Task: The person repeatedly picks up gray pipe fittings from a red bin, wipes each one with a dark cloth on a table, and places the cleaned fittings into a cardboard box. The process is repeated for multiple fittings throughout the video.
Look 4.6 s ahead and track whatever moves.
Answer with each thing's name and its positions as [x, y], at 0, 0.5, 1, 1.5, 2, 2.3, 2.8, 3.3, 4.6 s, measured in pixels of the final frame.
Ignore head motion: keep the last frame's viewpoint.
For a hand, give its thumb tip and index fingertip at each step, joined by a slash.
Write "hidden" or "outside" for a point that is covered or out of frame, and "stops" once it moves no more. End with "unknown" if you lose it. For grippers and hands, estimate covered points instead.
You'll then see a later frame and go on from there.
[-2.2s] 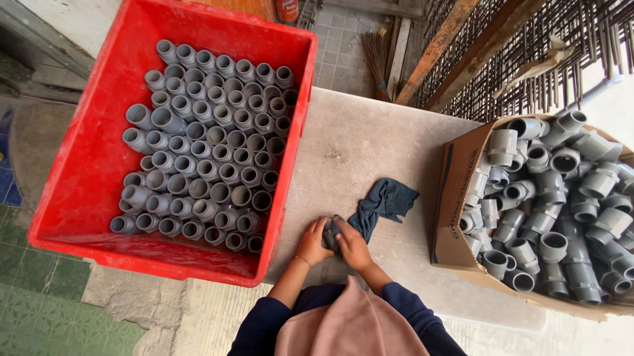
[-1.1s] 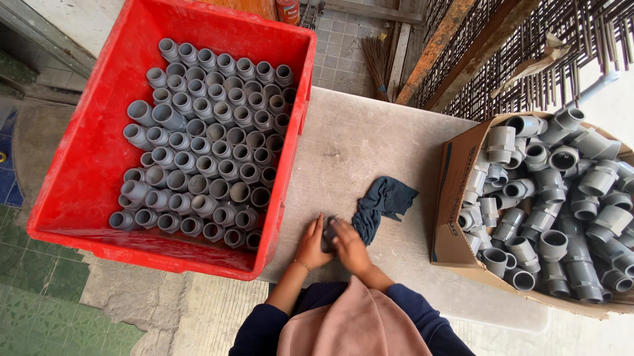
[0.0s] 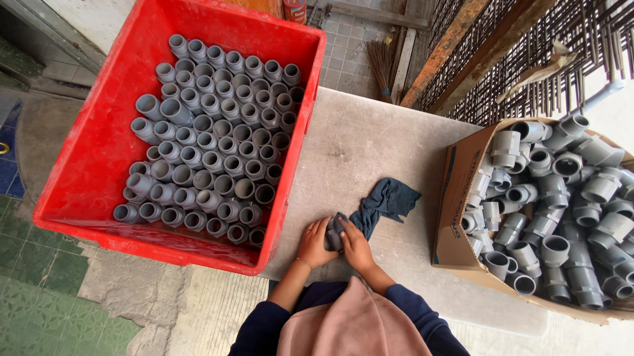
right hand: [342, 232]/[337, 216] [338, 232]/[335, 217] [342, 231]/[339, 217] [331, 240]/[324, 227] [333, 239]/[325, 225] [328, 243]/[322, 229] [325, 247]/[321, 235] [342, 234]/[337, 220] [344, 228]/[340, 216]

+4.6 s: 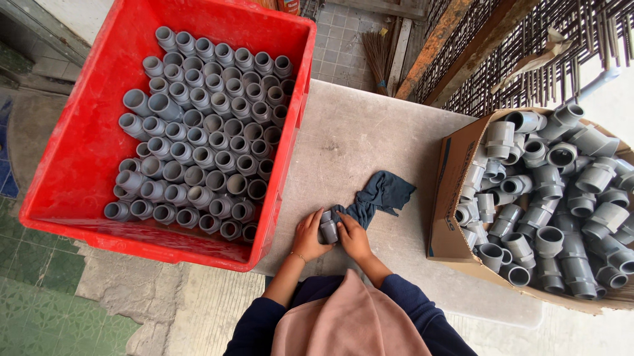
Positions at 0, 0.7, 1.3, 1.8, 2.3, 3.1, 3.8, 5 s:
gray pipe fitting: [328, 228] [324, 227] [327, 227] [331, 229] [328, 228] [221, 107] [160, 50] [164, 53]
left hand: [330, 246]/[323, 208] [331, 245]/[322, 206] [330, 247]/[328, 213] [334, 250]/[330, 211] [341, 242]/[328, 220] [217, 122]/[212, 102] [140, 25]/[164, 53] [200, 111]/[200, 82]
right hand: [338, 222]/[335, 211] [328, 229]/[325, 212] [331, 234]/[326, 223] [337, 234]/[330, 223] [339, 245]/[344, 217] [220, 126]/[226, 87] [157, 62]/[170, 43] [198, 108]/[195, 84]

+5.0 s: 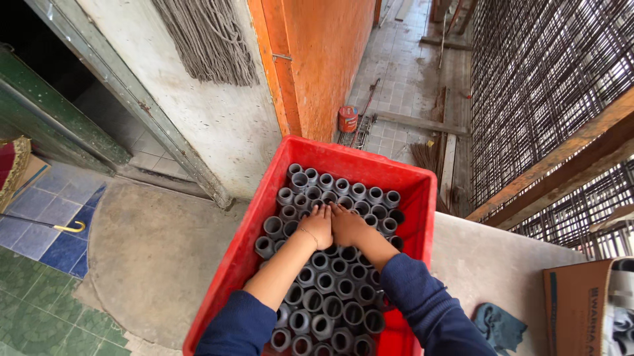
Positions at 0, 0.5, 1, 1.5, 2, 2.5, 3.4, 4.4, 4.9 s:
dark blue cloth: [498, 327] [498, 327] [498, 327] [498, 327] [498, 327] [498, 327] [491, 338] [488, 336] [485, 337]
left hand: [330, 234]/[328, 207] [505, 291]/[507, 252] outside outside outside outside outside/[455, 355] outside/[440, 348] outside/[443, 348]
right hand: [332, 233]/[326, 210] [507, 290]/[503, 255] outside outside outside outside outside outside outside

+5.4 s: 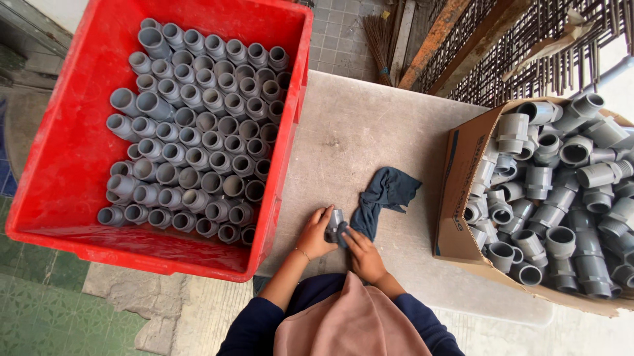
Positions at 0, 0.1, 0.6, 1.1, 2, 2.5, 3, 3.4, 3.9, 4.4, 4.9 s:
right hand: [351, 248]/[340, 233] [360, 243]/[350, 228] [335, 221]/[334, 203] [327, 234]/[319, 216] [347, 227]/[344, 206] [349, 226]/[345, 208] [375, 236]/[361, 226] [340, 242]/[333, 222] [340, 229]/[335, 211] [352, 254]/[338, 250] [338, 247]/[327, 234]

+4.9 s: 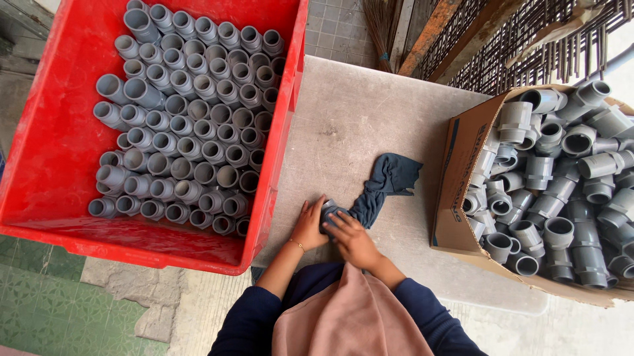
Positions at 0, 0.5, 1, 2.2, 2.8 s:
left hand: [327, 236]/[325, 194] [334, 234]/[324, 192] [335, 238]/[323, 191] [334, 239]/[337, 198] [334, 240]/[327, 195]
right hand: [333, 238]/[322, 224] [329, 228]/[321, 215] [337, 218]/[331, 199] [352, 221]/[347, 210] [347, 228]/[338, 216]

